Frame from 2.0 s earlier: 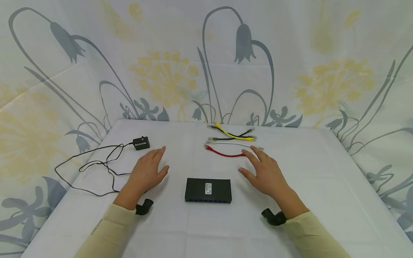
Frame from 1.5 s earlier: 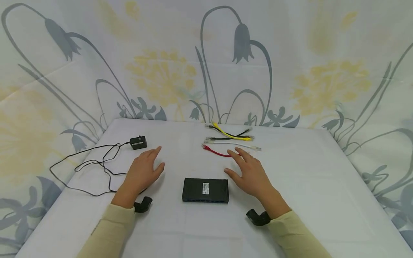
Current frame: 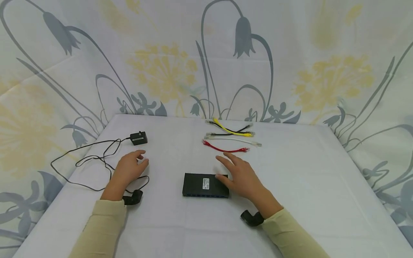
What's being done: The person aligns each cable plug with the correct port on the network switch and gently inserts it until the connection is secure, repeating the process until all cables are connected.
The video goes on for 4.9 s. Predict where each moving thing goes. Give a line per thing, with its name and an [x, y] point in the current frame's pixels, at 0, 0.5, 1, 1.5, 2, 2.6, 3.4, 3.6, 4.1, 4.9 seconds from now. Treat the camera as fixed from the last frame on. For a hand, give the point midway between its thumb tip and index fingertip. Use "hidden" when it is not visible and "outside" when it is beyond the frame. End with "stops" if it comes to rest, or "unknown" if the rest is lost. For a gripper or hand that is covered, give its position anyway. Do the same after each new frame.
black power adapter cord: [103, 158] [103, 158] [104, 158] [105, 158] [105, 161] [106, 163] [107, 168] [108, 168] [109, 169] [112, 172]
left hand: [148, 155] [148, 161] [148, 164] [154, 161] [162, 163] [167, 165] [176, 172] [177, 173] [177, 177] [181, 178]
right hand: [218, 166] [212, 176] [211, 179] [209, 187] [209, 187] [209, 184] [212, 181] stops

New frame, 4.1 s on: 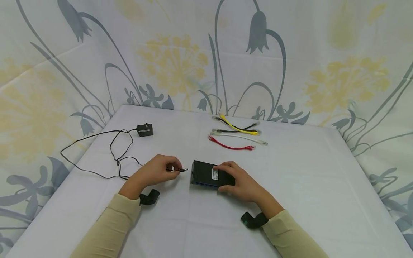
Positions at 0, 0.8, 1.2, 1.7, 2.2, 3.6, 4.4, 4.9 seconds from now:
black power adapter cord: [117, 161] [123, 163] [125, 163] [126, 163] [127, 163] [131, 164] [133, 166] [134, 165]
left hand: [182, 171] [186, 173] [187, 174] [187, 174] [188, 174] [189, 174] stops

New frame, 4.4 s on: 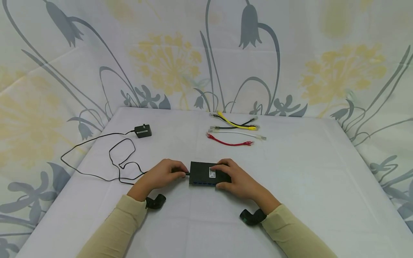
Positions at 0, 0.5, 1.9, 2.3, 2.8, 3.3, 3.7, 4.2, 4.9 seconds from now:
black network switch: [211, 174] [211, 173] [202, 169] [198, 166] [194, 164] [190, 162] [187, 162] [180, 158] [175, 154]
black power adapter cord: [119, 167] [119, 166] [111, 180] stops
left hand: [189, 174] [190, 173] [194, 171] [190, 173] [188, 173] [190, 168] [191, 167] [186, 165] [181, 160]
right hand: [215, 176] [214, 176] [210, 171] [208, 163] [206, 156] [201, 152] [197, 151] [191, 148] [186, 148]

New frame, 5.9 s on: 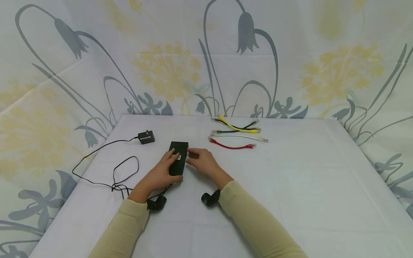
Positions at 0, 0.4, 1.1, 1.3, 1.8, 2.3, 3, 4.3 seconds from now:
red ethernet cable: [231, 148] [231, 148] [231, 148] [231, 148] [231, 148] [233, 148] [233, 153] [230, 156]
right hand: [189, 154] [195, 155] [203, 151] [204, 151] [211, 147] [216, 147] [217, 151] [211, 154]

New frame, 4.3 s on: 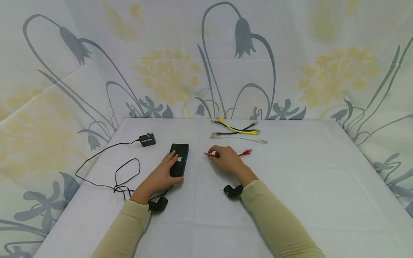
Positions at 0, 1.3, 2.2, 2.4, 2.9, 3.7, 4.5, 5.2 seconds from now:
red ethernet cable: [228, 156] [221, 162] [216, 167] [215, 168] [212, 170] [210, 172] stops
right hand: [211, 156] [203, 162] [198, 169] [197, 170] [194, 172] [192, 174] stops

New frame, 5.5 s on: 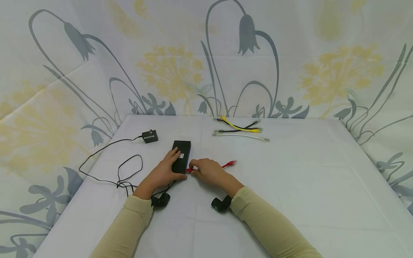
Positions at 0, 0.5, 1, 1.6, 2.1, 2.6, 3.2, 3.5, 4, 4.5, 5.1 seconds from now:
right hand: [192, 171] [192, 170] [191, 171] [192, 171] [196, 166] [203, 155] [218, 140] [225, 137] [236, 137] [240, 139] [240, 139]

